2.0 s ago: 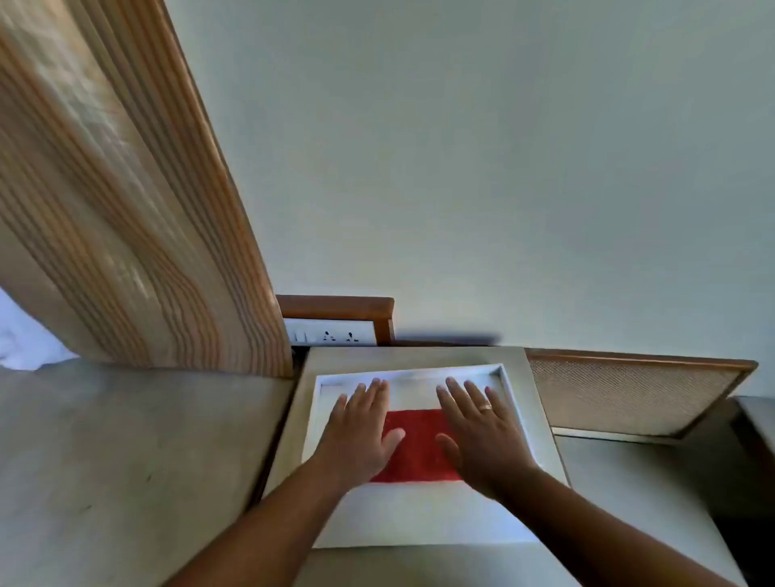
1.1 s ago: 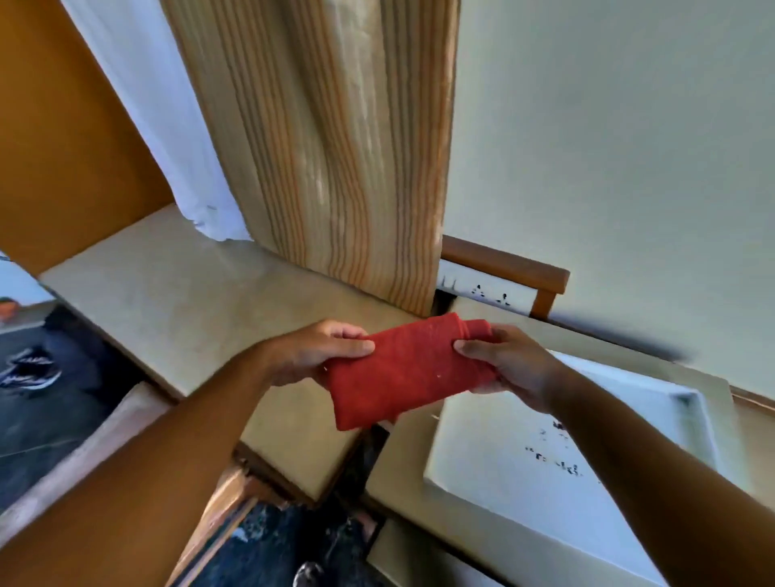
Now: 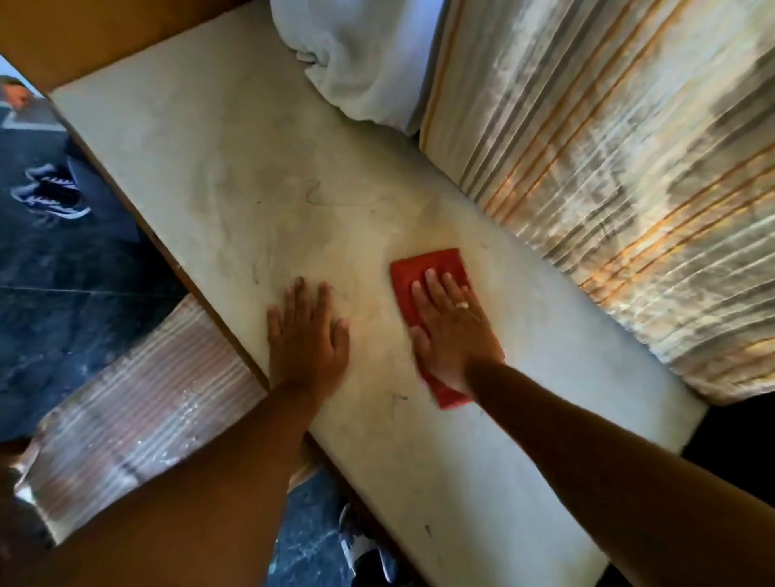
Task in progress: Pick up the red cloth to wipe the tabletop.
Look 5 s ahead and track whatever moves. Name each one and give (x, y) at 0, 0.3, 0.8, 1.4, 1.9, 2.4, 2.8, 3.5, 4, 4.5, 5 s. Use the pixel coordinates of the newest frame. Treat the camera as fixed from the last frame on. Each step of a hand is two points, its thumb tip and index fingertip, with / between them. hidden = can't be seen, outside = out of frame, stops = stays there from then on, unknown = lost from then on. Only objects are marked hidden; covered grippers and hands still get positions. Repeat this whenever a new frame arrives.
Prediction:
red cloth: (443, 324) (517, 296) (534, 283) (501, 279) (480, 334) (451, 386) (491, 365) (394, 296) (423, 261) (406, 225) (396, 184)
left hand: (341, 322)/(321, 285) (339, 321)/(321, 286) (339, 321)/(320, 287) (337, 324)/(319, 290) (334, 322)/(321, 285) (331, 321)/(320, 285) (332, 320)/(318, 284) (239, 225)/(213, 197) (241, 225)/(214, 197) (238, 223)/(215, 198) (234, 219)/(214, 197)
right hand: (412, 328)/(417, 284) (493, 284)/(501, 249) (503, 277)/(516, 238) (468, 270)/(476, 233) (444, 334)/(443, 294) (411, 386)/(415, 341) (458, 366)/(462, 322) (355, 281)/(384, 248) (390, 245)/(421, 218) (378, 213)/(395, 183) (370, 173)/(382, 145)

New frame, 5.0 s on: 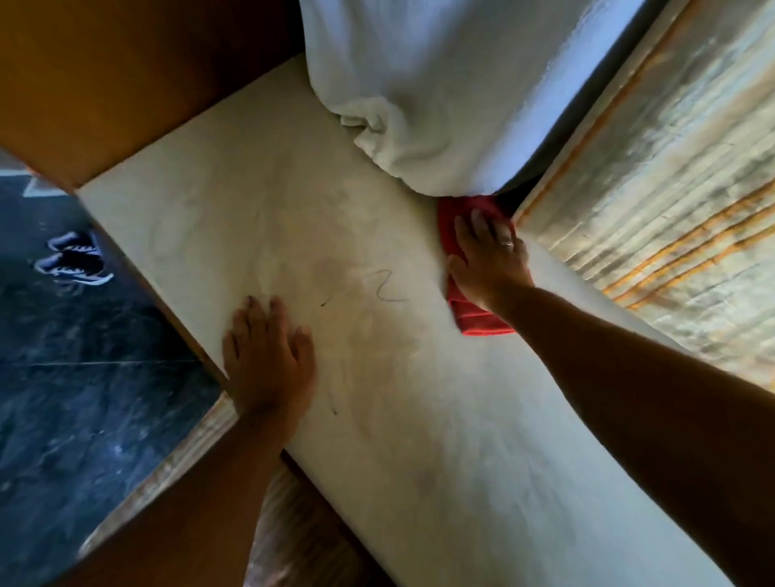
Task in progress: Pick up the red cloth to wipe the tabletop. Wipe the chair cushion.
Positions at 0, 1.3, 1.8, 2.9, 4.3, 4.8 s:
red cloth: (480, 264) (379, 377) (319, 411) (376, 440) (239, 536) (240, 499)
left hand: (299, 331)/(270, 302) (248, 279)/(234, 245) (248, 274)/(234, 242) (257, 277)/(244, 244) (187, 535)/(192, 519) (168, 493)/(160, 464)
right hand: (448, 255)/(456, 218) (375, 392)/(350, 346) (318, 440)/(282, 401) (341, 477)/(319, 420) (265, 536)/(276, 514) (221, 524)/(209, 486)

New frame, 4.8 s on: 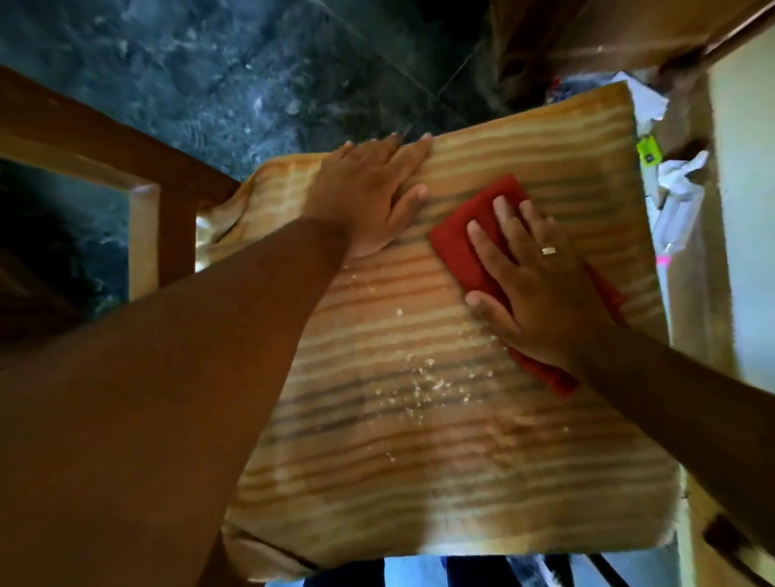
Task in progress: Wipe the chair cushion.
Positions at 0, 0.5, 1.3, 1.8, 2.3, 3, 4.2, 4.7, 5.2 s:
red cloth: (527, 281) (507, 339) (634, 418) (600, 308) (356, 437) (407, 185) (615, 249) (426, 461) (425, 485)
left hand: (420, 186)/(421, 133) (423, 182)/(420, 131) (427, 182)/(423, 133) (339, 188)/(333, 147) (336, 184)/(334, 142) (320, 377)/(263, 341) (357, 215)/(331, 157) (350, 230)/(329, 184) (391, 452)/(381, 442)
right hand: (471, 291)/(477, 225) (472, 327)/(452, 287) (595, 380)/(637, 338) (550, 291)/(577, 241) (324, 480)/(298, 439) (356, 174)/(352, 126) (571, 228)/(597, 170) (388, 505)/(378, 438) (458, 506)/(473, 489)

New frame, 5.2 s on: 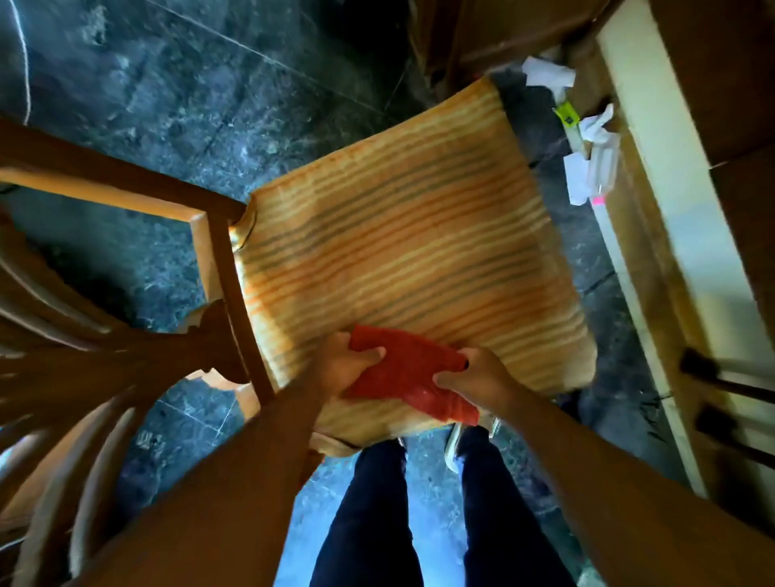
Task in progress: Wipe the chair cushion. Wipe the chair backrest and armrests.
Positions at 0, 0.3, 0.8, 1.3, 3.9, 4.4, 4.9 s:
red cloth: (409, 373) (446, 361) hidden hidden hidden hidden outside
left hand: (383, 355)/(376, 354) (394, 328)/(396, 309) unknown
right hand: (432, 379)/(443, 370) (503, 369)/(507, 350) unknown

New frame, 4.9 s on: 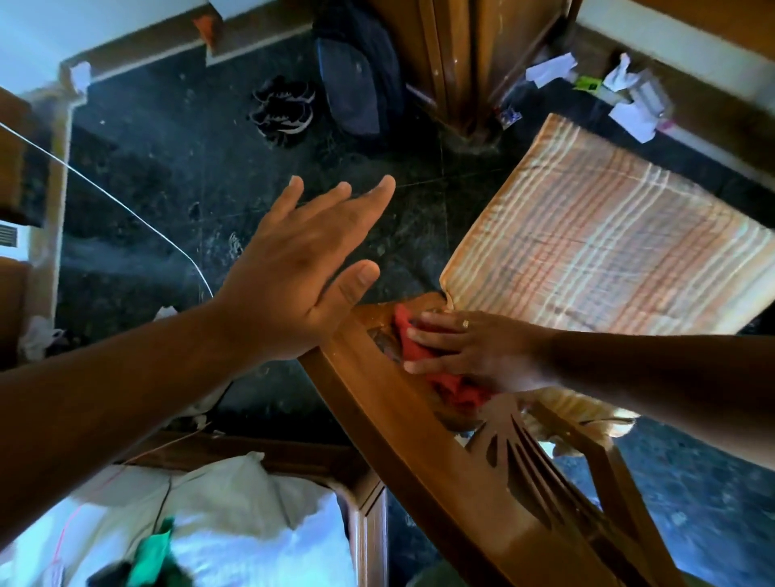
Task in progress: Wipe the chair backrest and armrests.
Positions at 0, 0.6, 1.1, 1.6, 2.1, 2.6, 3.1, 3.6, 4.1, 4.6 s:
red cloth: (436, 363) (430, 316) (439, 301) (349, 486) (371, 528) (288, 355) (334, 386) (295, 335) (462, 565) (489, 576)
left hand: (377, 258)/(380, 185) (373, 258)/(379, 182) (361, 256)/(369, 182) (352, 250)/(366, 168) (324, 295)/(343, 234) (297, 324)/(309, 303) (344, 382)/(344, 338) (351, 312)/(343, 296) (551, 584)/(478, 509) outside/(466, 481)
right hand: (472, 330)/(422, 295) (434, 311)/(412, 299) (435, 287)/(438, 288) (365, 516)/(348, 423) (437, 586)/(508, 439) (480, 567)/(533, 439) (497, 565)/(544, 427) (512, 529)/(557, 416) outside/(757, 510) outside/(482, 513)

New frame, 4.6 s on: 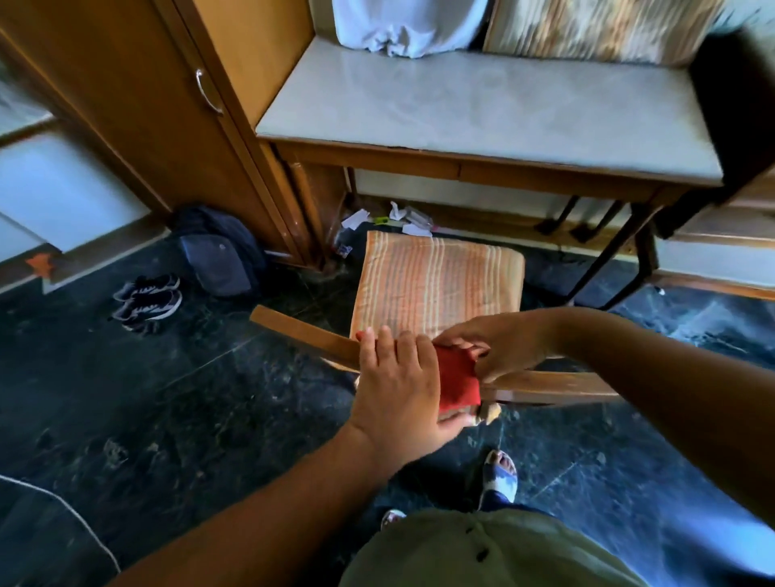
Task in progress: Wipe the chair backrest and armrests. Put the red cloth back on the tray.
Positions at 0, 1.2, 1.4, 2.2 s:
red cloth: (446, 375) outside outside outside
left hand: (469, 418)/(413, 347) outside outside outside
right hand: (472, 382)/(427, 354) outside outside outside

